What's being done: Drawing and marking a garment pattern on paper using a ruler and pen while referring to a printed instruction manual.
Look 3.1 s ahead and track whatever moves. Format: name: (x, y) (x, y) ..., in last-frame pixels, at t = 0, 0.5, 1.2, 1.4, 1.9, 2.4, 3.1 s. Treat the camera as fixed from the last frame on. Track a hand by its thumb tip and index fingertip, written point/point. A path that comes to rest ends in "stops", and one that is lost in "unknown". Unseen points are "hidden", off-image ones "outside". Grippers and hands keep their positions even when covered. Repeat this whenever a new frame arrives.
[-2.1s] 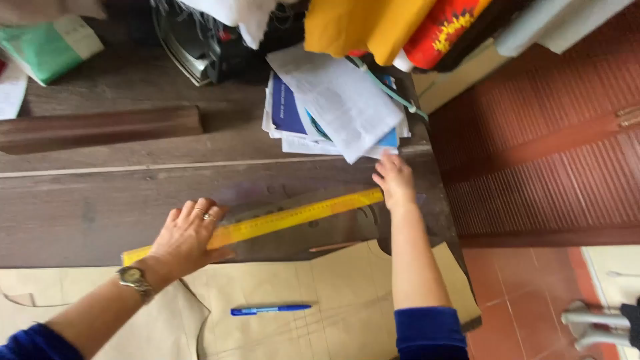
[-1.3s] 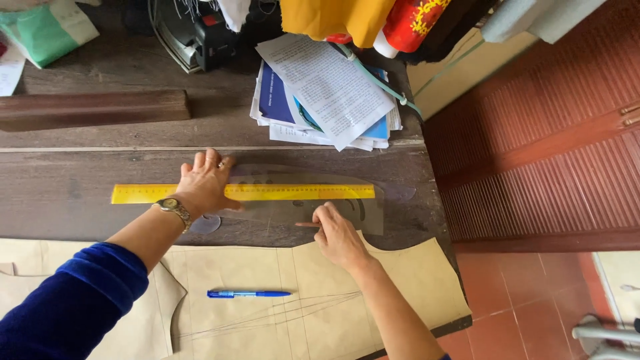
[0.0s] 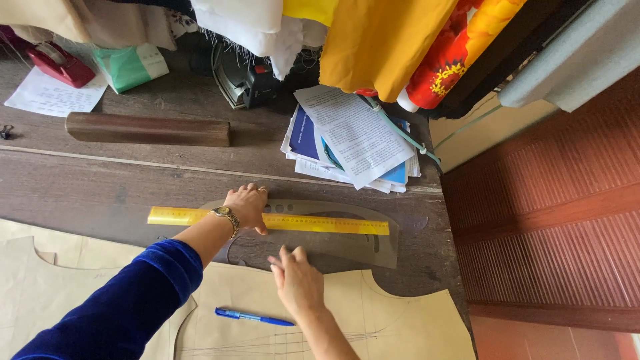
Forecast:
clear gray curve template: (315, 235) (322, 211) (324, 209) (326, 207) (324, 237) (320, 239) (324, 231)
brown wooden pencil: (279, 266) (257, 265) (245, 263) (246, 259) (242, 256) (242, 256) (243, 266)
left hand: (267, 237)/(265, 197) (276, 228)/(269, 208) (276, 222)/(267, 207) (277, 221)/(268, 211) (276, 228)/(267, 208) (278, 225)/(264, 215) (276, 209)/(260, 207)
right hand: (273, 263)/(283, 248) (260, 269)/(267, 238) (251, 269)/(258, 234) (251, 268)/(257, 231) (250, 267)/(255, 229) (245, 264)/(252, 230) (252, 271)/(252, 241)

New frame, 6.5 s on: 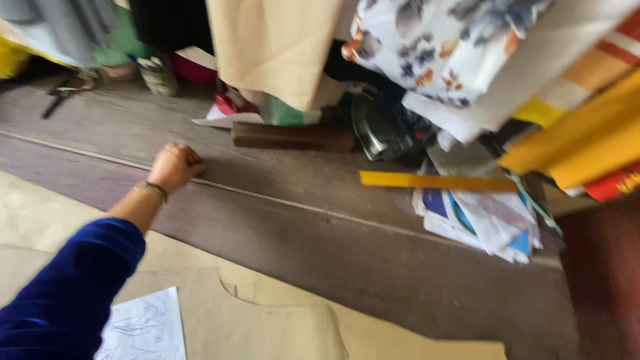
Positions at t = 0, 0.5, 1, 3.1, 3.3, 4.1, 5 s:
brown wooden pencil: hidden hidden hidden (526, 322) (538, 287) (495, 255) (519, 332)
printed instruction sheet: (497, 220) (497, 220) (497, 220) (497, 220) (497, 220) (502, 215) (459, 338)
long brown paper pattern: (370, 340) outside outside (299, 332) stops
left hand: (202, 169)/(196, 160) (206, 245)/(207, 232) (162, 258)/(174, 227) unknown

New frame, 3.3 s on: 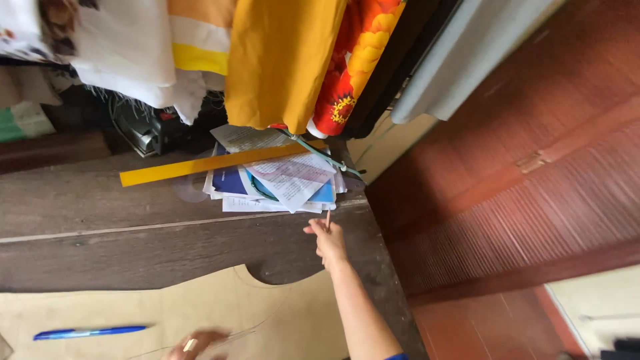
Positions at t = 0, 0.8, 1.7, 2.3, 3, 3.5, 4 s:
brown wooden pencil: (328, 225) (304, 210) (321, 271) (184, 221) (193, 207) (193, 207) (160, 205)
blue pen: (90, 332) (90, 332) (90, 332) (90, 332) (107, 253) (86, 218) (86, 218)
printed instruction sheet: (285, 170) (295, 173) (271, 302) (279, 267) (272, 273) stops
left hand: (222, 354)/(228, 335) (294, 187)/(297, 197) outside outside (71, 264)/(79, 259) (175, 263)/(198, 242) (180, 214)/(181, 190)
right hand: (312, 220)/(308, 227) (302, 175)/(294, 165) (318, 271)/(311, 273) (198, 228)/(180, 227) outside/(257, 326) (279, 332)/(272, 318) (345, 329)/(341, 317)

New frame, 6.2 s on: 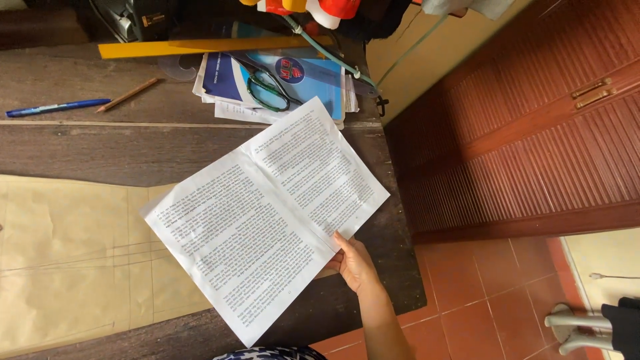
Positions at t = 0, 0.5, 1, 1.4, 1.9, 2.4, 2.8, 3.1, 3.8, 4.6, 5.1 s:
printed instruction sheet: (275, 205) (276, 206) (293, 203) (330, 194) (449, 176) (459, 181) (482, 184) (475, 207) (285, 192) (273, 196) (276, 197)
long brown paper pattern: (70, 260) (70, 260) (70, 260) (62, 274) (71, 261) (150, 248) (137, 251) (126, 264) (66, 275) stops
right hand: (334, 229)/(331, 239) (332, 233)/(326, 232) (337, 241)/(338, 229) (379, 221)/(380, 208) (509, 208)/(511, 195) (526, 205)/(525, 192) (550, 211)/(551, 197) (542, 222)/(541, 205) (348, 202)/(342, 194) (340, 209)/(343, 209) (344, 207)/(345, 208)

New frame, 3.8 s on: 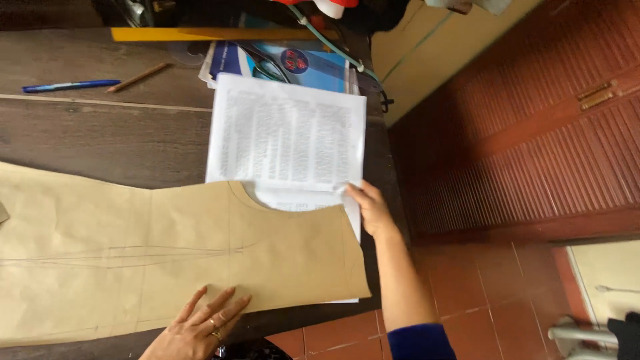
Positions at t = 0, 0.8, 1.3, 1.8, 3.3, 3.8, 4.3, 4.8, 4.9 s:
printed instruction sheet: (288, 175) (276, 178) (278, 179) (278, 181) (291, 179) (287, 170) (279, 149) stops
left hand: (230, 339)/(246, 309) (176, 321)/(178, 274) (181, 320)/(178, 277) (212, 322)/(217, 296) (205, 319)/(208, 302) (206, 323)/(210, 301) (104, 303)/(115, 286) outside outside
right hand: (349, 187)/(344, 180) (341, 196)/(344, 195) (345, 194)/(346, 195) (345, 195)/(347, 192) (346, 195)/(350, 193) (347, 197)/(349, 195) (259, 145)/(257, 140) (107, 93)/(90, 81) (98, 91)/(81, 79)

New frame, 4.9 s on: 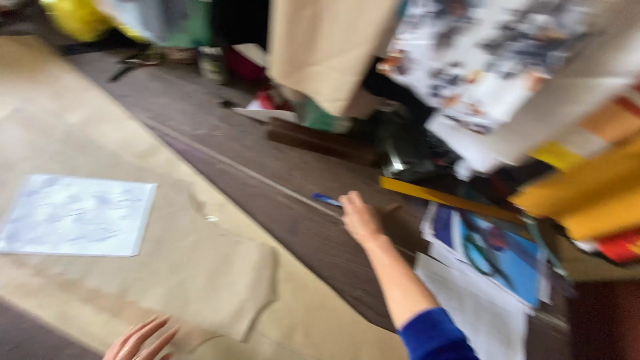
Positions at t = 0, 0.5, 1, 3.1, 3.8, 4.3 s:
yellow ruler: (450, 201) (450, 201) (454, 197) (388, 317) (315, 278) outside
blue pen: (333, 202) (434, 213) (397, 210) outside outside outside
stack of short brown pattern pieces: (150, 245) (150, 245) (150, 245) (198, 136) (236, 132) (236, 132)
white sketch sheet: (80, 215) (80, 215) (80, 215) (142, 115) (163, 140) hidden
left hand: (170, 359)/(181, 330) (171, 300)/(184, 284) (92, 313)/(88, 294) (136, 151)/(128, 154) outside/(250, 329) outside
right hand: (346, 214)/(341, 203) (415, 221)/(411, 216) (399, 193)/(402, 184) outside outside outside

